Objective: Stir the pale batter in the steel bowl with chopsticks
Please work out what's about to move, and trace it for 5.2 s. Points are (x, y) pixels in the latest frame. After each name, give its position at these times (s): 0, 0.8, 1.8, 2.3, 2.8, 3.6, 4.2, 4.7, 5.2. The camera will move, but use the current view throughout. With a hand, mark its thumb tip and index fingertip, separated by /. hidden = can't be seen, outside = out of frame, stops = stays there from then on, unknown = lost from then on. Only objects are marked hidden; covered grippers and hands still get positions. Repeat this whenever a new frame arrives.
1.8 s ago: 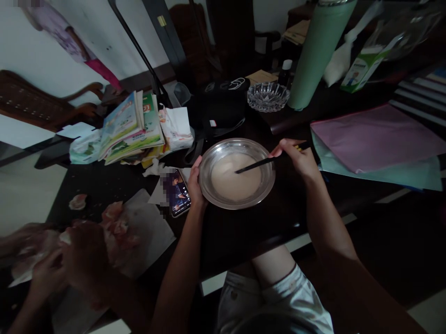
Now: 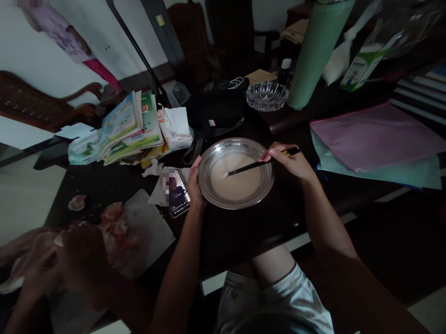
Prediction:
pair of black chopsticks: (263, 162) (265, 159) (265, 167) (266, 160) (274, 162) (272, 165) (267, 158) (275, 162) (263, 166)
right hand: (271, 150)/(267, 161) (272, 148)/(267, 160) (272, 149)/(269, 163) (273, 147)/(269, 160) (277, 143)/(272, 160) (276, 145)/(272, 161) (274, 146)/(269, 159) (278, 142)/(274, 159) (272, 149)/(268, 162)

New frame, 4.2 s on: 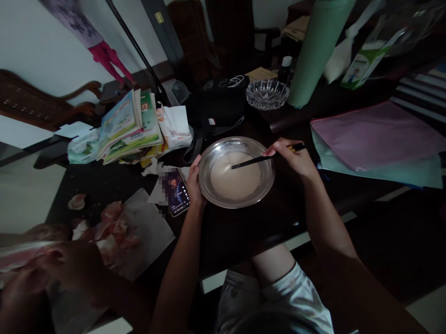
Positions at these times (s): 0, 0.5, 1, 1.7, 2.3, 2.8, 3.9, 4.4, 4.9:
pair of black chopsticks: (267, 157) (274, 161) (263, 165) (266, 167) (274, 157) (269, 163) (273, 161) (263, 165) (266, 157)

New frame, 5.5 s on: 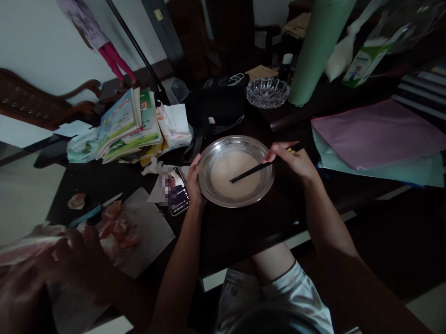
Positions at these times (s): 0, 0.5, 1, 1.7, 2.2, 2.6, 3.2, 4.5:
pair of black chopsticks: (266, 164) (266, 158) (274, 160) (273, 156) (269, 164) (265, 165) (272, 157) (280, 155)
right hand: (273, 145)/(269, 160) (272, 145)/(268, 158) (278, 139)/(273, 157) (277, 140)/(271, 156) (275, 144)/(270, 160) (272, 146)/(268, 161) (276, 142)/(271, 157) (286, 134)/(278, 154)

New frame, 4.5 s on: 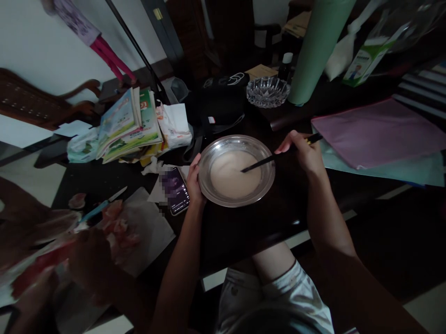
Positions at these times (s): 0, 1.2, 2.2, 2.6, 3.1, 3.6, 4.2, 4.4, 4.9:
pair of black chopsticks: (280, 155) (253, 162) (245, 165) (284, 153) (254, 158) (271, 152) (262, 160) (277, 160) (267, 157)
right hand: (286, 133)/(278, 153) (255, 159)/(252, 166) (248, 161)/(248, 171) (289, 134)/(280, 155) (257, 151)/(253, 159) (277, 137)/(270, 153) (271, 145)/(268, 158) (279, 139)/(274, 156) (276, 141)/(273, 157)

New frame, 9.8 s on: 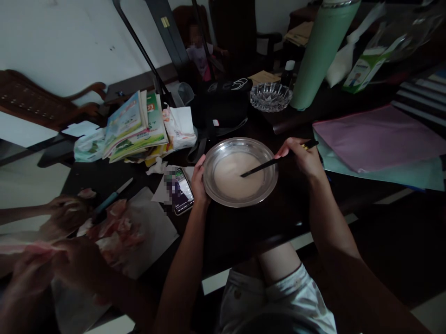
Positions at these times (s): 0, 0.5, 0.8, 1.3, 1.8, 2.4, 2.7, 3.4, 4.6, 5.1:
pair of black chopsticks: (279, 160) (269, 165) (268, 165) (275, 159) (267, 164) (276, 164) (277, 160) (277, 160) (272, 166) (269, 160)

